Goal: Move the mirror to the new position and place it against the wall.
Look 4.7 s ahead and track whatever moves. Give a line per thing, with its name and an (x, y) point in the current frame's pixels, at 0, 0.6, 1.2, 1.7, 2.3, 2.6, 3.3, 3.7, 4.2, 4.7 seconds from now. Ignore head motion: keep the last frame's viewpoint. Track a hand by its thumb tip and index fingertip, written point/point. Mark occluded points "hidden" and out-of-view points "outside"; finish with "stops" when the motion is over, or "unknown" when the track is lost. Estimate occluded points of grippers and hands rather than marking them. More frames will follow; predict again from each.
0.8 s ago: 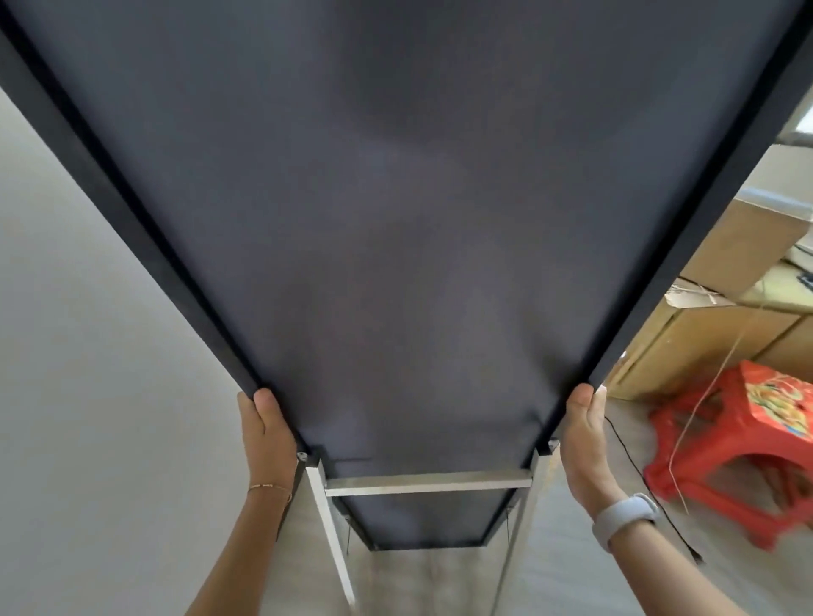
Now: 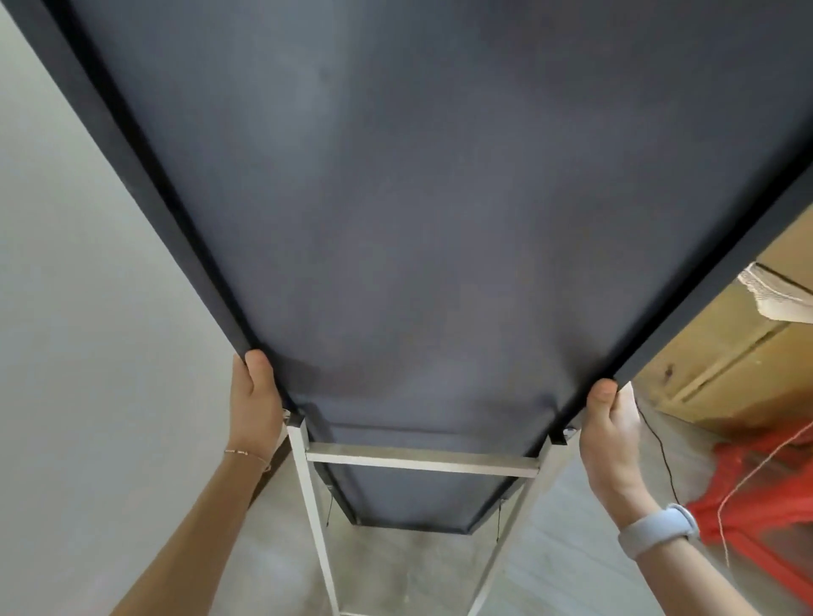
black-framed full-length mirror: (429, 318) outside hidden hidden hidden hidden hidden hidden hidden hidden
right hand: (599, 374)/(581, 372) (539, 422)/(556, 489) unknown

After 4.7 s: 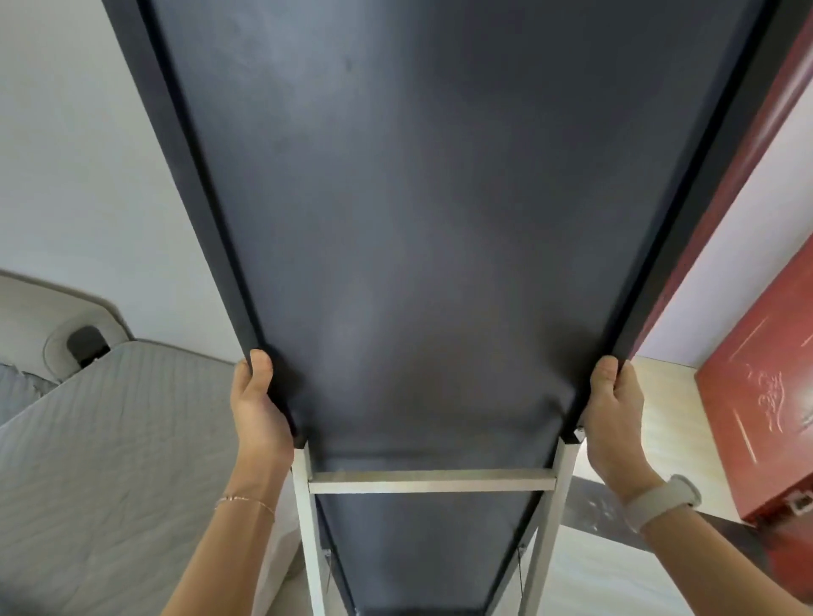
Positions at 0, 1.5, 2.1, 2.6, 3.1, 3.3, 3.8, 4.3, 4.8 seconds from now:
black-framed full-length mirror: (434, 337) (410, 240) (453, 182) (509, 191) (530, 178) (529, 159) (574, 150) (571, 149) (596, 161)
left hand: (264, 341)/(281, 343) (302, 208)/(306, 220) outside outside outside outside/(552, 12) (567, 32)/(571, 46) (593, 29)/(562, 54) (625, 60)/(601, 51)
right hand: (603, 351)/(591, 375) (498, 217)/(507, 205) outside outside outside outside outside outside outside

